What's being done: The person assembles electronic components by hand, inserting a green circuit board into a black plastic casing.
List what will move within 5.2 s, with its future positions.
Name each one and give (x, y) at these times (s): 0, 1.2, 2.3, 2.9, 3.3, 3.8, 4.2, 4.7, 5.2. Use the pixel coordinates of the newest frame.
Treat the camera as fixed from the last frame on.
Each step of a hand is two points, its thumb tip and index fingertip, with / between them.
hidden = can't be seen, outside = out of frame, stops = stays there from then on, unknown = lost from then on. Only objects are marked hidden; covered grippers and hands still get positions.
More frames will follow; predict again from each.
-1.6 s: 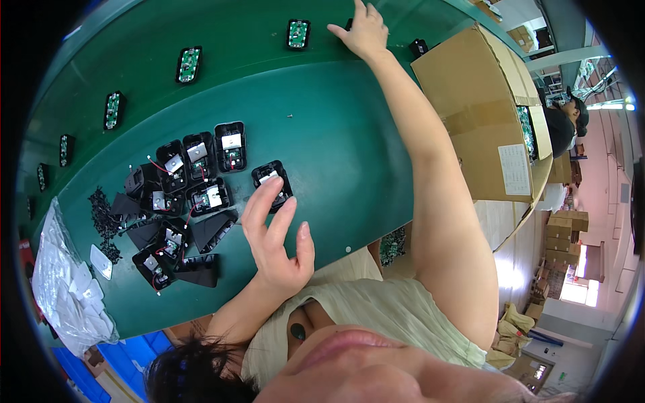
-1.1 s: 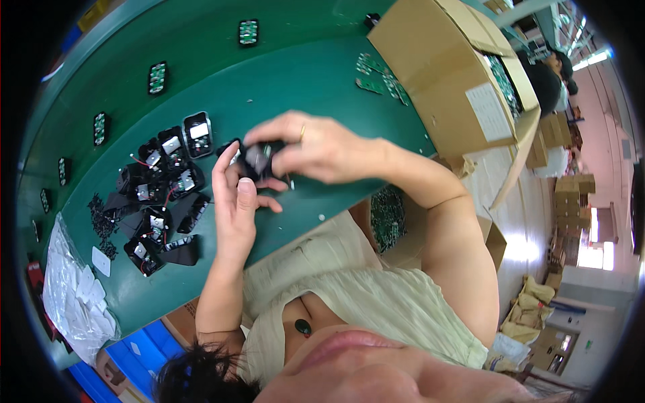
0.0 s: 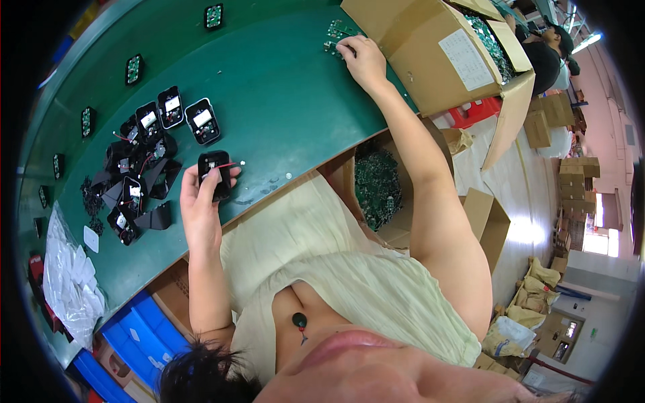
black plastic casing: (215, 174) hidden (243, 201) (247, 218) (247, 216) (230, 213) stops
green circuit board: (337, 49) (242, 172) (241, 189) (250, 203) (250, 200) (235, 206) (229, 210) (227, 207) (231, 204)
right hand: (337, 48)/(341, 43) (263, 161)/(258, 153) (260, 178)/(263, 166) (256, 180)/(249, 174) (256, 169)/(249, 167) (250, 188)/(249, 183) (259, 194)/(253, 188) (255, 197)/(250, 193) (258, 184)/(248, 191)

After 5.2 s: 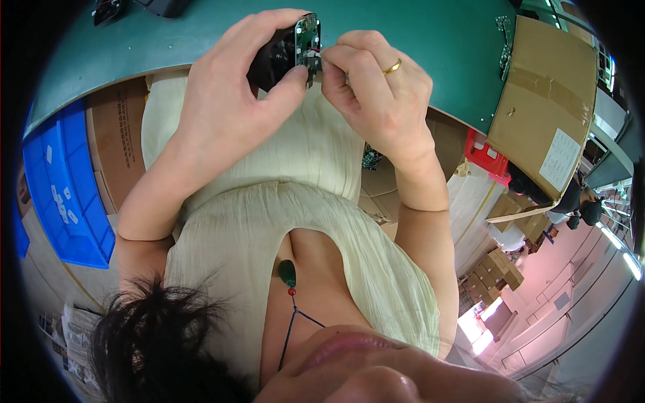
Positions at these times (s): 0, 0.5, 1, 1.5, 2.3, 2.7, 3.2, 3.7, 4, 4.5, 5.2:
black plastic casing: (277, 56) (281, 59) (284, 59) (290, 60) (294, 45) (294, 45) (300, 50) (300, 39) (298, 33) (300, 37) (294, 36)
green circuit board: (307, 49) (314, 52) (316, 50) (322, 48) (314, 40) (284, 67) (286, 78) (316, 47) (313, 40) (310, 41) (295, 35)
left hand: (292, 67)/(313, 18) (290, 65)/(306, 23) (300, 65)/(317, 22) (304, 63)/(327, 21) (285, 41)/(297, 13) (281, 43)/(303, 14) (286, 50)/(314, 13) (285, 25)/(307, 13) (261, 19)/(308, 9) (267, 17)/(303, 11) (283, 20)/outside
right hand: (342, 57)/(338, 55) (349, 62)/(343, 58) (337, 72)/(344, 65) (343, 64)/(339, 57) (308, 83)/(339, 19) (291, 119)/(295, 73) (309, 84)/(308, 75) (322, 59)/(334, 48) (331, 61)/(333, 45) (331, 64)/(328, 45) (315, 51)/outside

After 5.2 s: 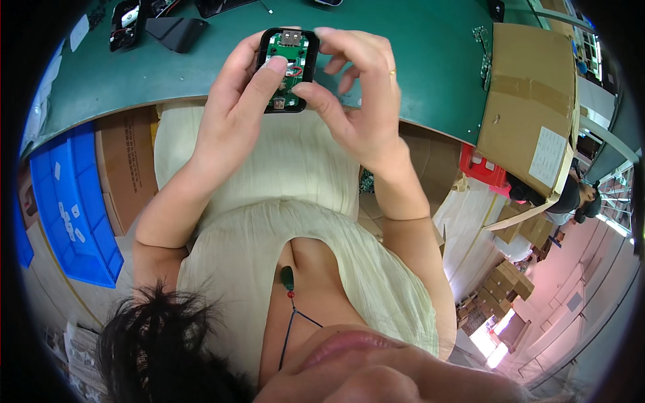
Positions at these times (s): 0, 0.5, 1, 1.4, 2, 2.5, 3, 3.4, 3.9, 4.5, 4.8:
black plastic casing: (286, 70) (289, 61) (311, 26) outside outside outside outside outside stops
green circuit board: (287, 70) (289, 61) (313, 26) outside outside outside outside outside stops
black plastic casing: hidden hidden hidden outside outside (348, 22) (277, 58) (292, 65) (313, 24) (352, 44) (327, 88)
left hand: (277, 56)/(293, 33) (283, 51)/(292, 33) (296, 11)/outside outside (318, 36)/outside (323, 0)/outside (254, 71)/(277, 47) (284, 68)/(308, 53) (301, 22)/(311, 26) (318, 33)/(329, 33) (319, 80)/(326, 77)
right hand: (305, 82)/(325, 34) (301, 75)/(330, 42) (325, 32)/(344, 5) outside outside (340, 70)/(345, 31) outside outside (454, 40)/(470, 29) (336, 81)/(357, 60) (392, 41)/(403, 29)

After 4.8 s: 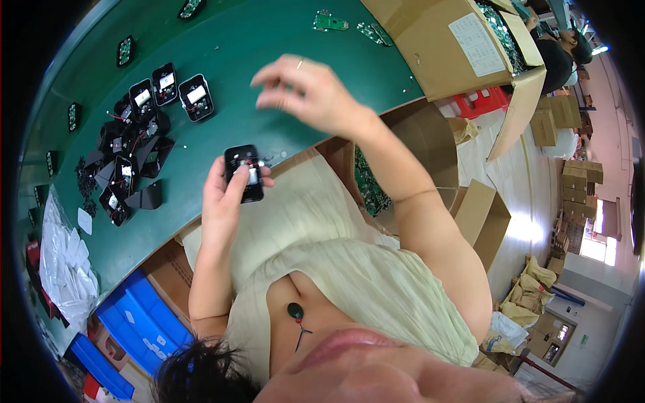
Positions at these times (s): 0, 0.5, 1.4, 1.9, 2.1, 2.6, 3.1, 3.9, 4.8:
black plastic casing: (243, 173) (230, 184) (217, 191) (217, 189) (219, 189) (226, 187) (222, 199) (201, 200) (199, 204)
green circuit board: (331, 22) (326, 25) (253, 166) (232, 174) (228, 175) (226, 179) (226, 187) (217, 187) (216, 191)
left hand: (246, 165)/(253, 157) (231, 172)/(236, 166) (216, 178)/(224, 169) (218, 175)/(230, 162) (219, 178)/(229, 164) (227, 182)/(230, 166) (233, 183)/(222, 169) (219, 188)/(201, 176) (218, 190)/(200, 179)
right hand: (265, 97)/(264, 82) (322, 31)/(335, 17) (261, 166)/(259, 158) (255, 161)/(254, 152) (251, 161)/(251, 153) (245, 165)/(249, 155) (242, 182)/(233, 168) (242, 167)/(235, 162) (238, 176)/(232, 174)

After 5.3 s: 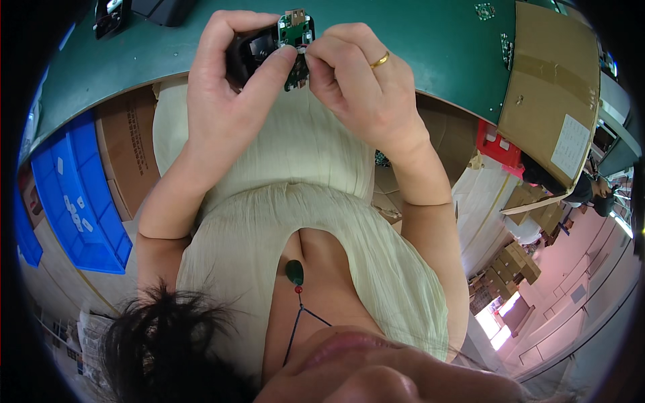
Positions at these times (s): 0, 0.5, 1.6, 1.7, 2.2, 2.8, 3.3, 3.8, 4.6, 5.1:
black plastic casing: (261, 51) (260, 51) (273, 38) (275, 36) (299, 38) (295, 36) (293, 36) (301, 28) (323, 19) outside
green circuit board: (294, 49) (290, 35) (296, 50) (296, 53) (293, 73) (307, 37) (302, 34) (312, 27) (321, 21) outside
left hand: (284, 52)/(274, 21) (281, 44)/(273, 13) (273, 24)/(286, 19) (280, 19)/(293, 19) (282, 48)/(301, 20) (271, 27)/(294, 1) (289, 37)/(295, 2) (292, 37)/outside (315, 18)/outside outside
right hand: (315, 65)/(320, 49) (306, 55)/(308, 47) (287, 101)/(327, 40) (286, 100)/(320, 45) (305, 84)/(308, 62) (324, 48)/(323, 36) (315, 63)/(313, 47) (334, 54)/(318, 34) (334, 29)/outside (350, 8)/outside

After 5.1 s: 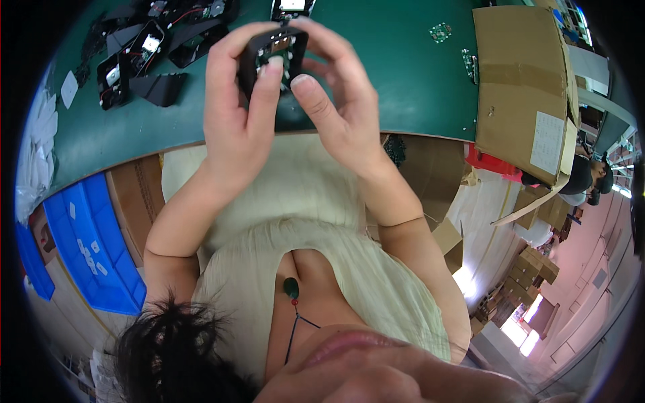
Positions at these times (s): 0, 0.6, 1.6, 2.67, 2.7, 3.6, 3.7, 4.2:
black plastic casing: (272, 62) outside outside outside outside hidden hidden hidden
green circuit board: (275, 63) hidden outside outside outside hidden hidden hidden
black plastic casing: hidden hidden (301, 90) (263, 105) (263, 104) (306, 149) (301, 153) (268, 121)
green circuit board: (440, 32) (440, 32) (440, 32) (415, 27) (410, 27) (342, 109) (329, 115) (298, 73)
left hand: (279, 61)/(269, 30) (282, 32)/outside (318, 87)/(314, 27) (267, 100)/(272, 90) (268, 97)/(273, 87) (307, 137)/(314, 120) (302, 144)/(307, 128) (261, 103)/(272, 93)
right hand: (295, 78)/(310, 20) outside (326, 112)/(313, 81) (406, 26)/(427, 24) (404, 26)/(425, 22) (341, 109)/(353, 89) (329, 116)/(338, 98) (299, 106)/(294, 94)

